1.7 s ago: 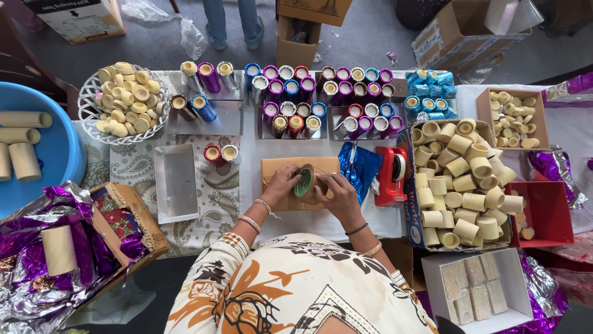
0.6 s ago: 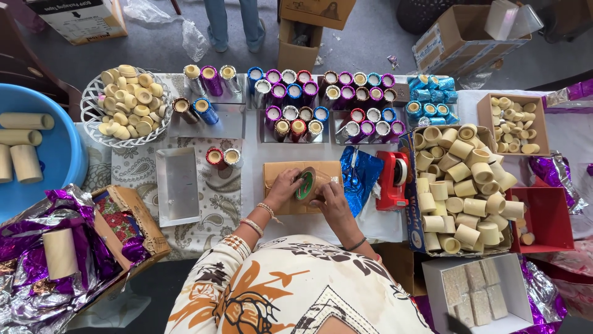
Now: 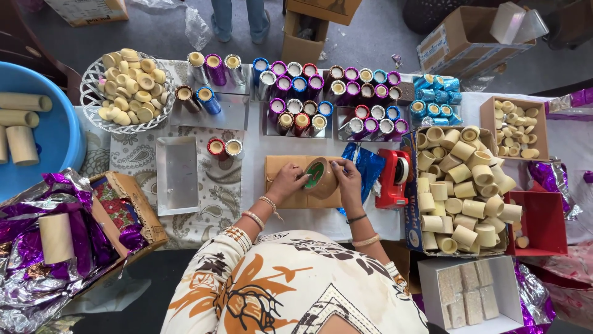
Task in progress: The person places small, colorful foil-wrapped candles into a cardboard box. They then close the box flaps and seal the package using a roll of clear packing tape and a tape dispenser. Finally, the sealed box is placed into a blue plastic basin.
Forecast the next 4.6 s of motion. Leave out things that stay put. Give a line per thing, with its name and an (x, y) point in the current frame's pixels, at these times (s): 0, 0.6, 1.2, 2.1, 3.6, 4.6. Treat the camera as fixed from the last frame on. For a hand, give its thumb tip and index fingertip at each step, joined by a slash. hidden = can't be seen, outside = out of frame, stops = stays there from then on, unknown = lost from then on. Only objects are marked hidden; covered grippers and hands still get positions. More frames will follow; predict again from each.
right hand: (334, 164)/(332, 161) (325, 180)/(325, 170) (326, 177)/(325, 172) (321, 178)/(325, 175) (322, 180)/(324, 176) (325, 187)/(325, 175)

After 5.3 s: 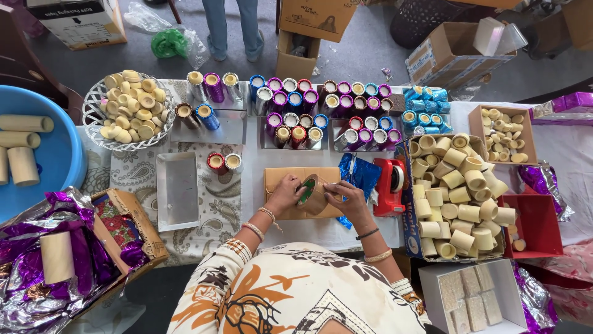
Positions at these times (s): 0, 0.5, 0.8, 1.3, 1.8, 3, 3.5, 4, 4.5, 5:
right hand: (326, 195)/(324, 182) (328, 194)/(325, 184) (327, 199)/(324, 185) (328, 198)/(325, 185) (330, 200)/(326, 186) (329, 196)/(325, 188) (330, 200)/(326, 189) stops

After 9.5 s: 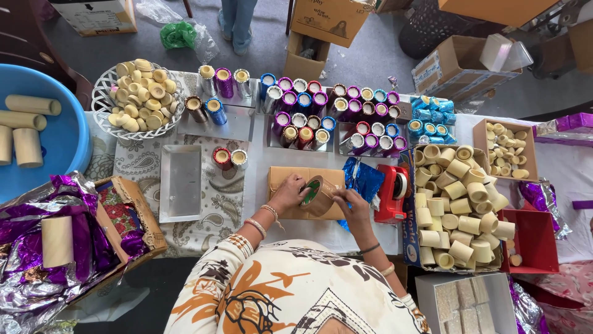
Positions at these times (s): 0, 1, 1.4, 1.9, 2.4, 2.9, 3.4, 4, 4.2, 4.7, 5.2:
roll of clear packing tape with green core: (318, 195) (317, 194) (317, 195) (317, 196) (302, 200) (302, 194) (303, 191) (306, 191) (308, 190) (305, 187) (308, 191)
left hand: (310, 190)/(304, 186) (310, 190)/(303, 187) (308, 191)/(303, 187) (307, 189)/(302, 187) (302, 174)/(311, 177) (301, 183)/(299, 188) (294, 199)/(295, 193) (286, 192)/(297, 186) (288, 194)/(294, 189) (288, 188)/(293, 184) (292, 190)/(298, 186)
right hand: (335, 199)/(336, 194) (329, 196)/(333, 194) (332, 188)/(336, 186) (328, 194)/(329, 189) (314, 189)/(311, 186) (322, 193)/(319, 192) (320, 189)/(326, 180) (329, 182)/(334, 177) (332, 181)/(337, 176) (338, 179)/(345, 176) (342, 180)/(349, 177)

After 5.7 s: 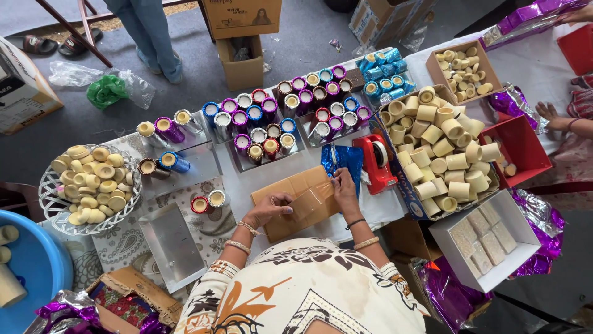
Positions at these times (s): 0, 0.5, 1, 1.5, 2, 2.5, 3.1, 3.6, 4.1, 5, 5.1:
roll of clear packing tape with green core: (306, 203) (307, 203) (308, 204) (309, 204) (309, 204) (309, 202) (309, 202) (306, 204) (290, 213) (253, 230) (251, 232)
left hand: (291, 210)/(293, 206) (291, 210)/(294, 205) (292, 209)/(296, 204) (292, 209)/(297, 203) (292, 209)/(298, 203) (292, 208)/(298, 203) (294, 207)/(298, 203) (296, 204)/(298, 203) (294, 207)/(293, 207) (269, 219)/(266, 215) (267, 222)/(265, 218)
right hand: (333, 178)/(336, 173) (334, 178)/(337, 174) (335, 179)/(337, 176) (334, 179)/(336, 177) (331, 182)/(331, 179) (331, 182)/(331, 179) (338, 184)/(332, 176) (332, 186)/(330, 180) (332, 189)/(327, 179) (332, 189)/(328, 184) (331, 190)/(328, 184)

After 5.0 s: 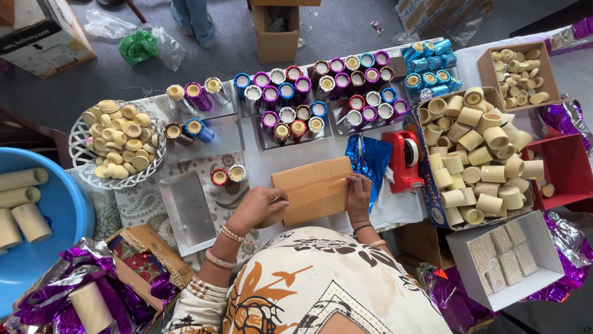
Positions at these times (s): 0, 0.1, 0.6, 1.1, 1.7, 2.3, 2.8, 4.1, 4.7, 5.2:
roll of clear packing tape with green core: (269, 212) (266, 213) (263, 210) (262, 207) (257, 206) (261, 208) stops
left hand: (286, 203)/(283, 198) (284, 206)/(282, 200) (278, 202)/(278, 199) (273, 201)/(272, 197) (269, 202)/(264, 194) (272, 201)/(262, 197) (270, 197)/(258, 197) (268, 202)/(261, 193) (265, 203)/(254, 190) (265, 203)/(258, 194)
right hand: (352, 181)/(349, 176) (351, 182)/(348, 176) (347, 185)/(343, 179) (342, 189)/(338, 184) (319, 194)/(313, 189) (284, 202)/(281, 194) (279, 206)/(272, 202) (277, 209)/(277, 203) (354, 165)/(362, 157) (348, 169)/(357, 152)

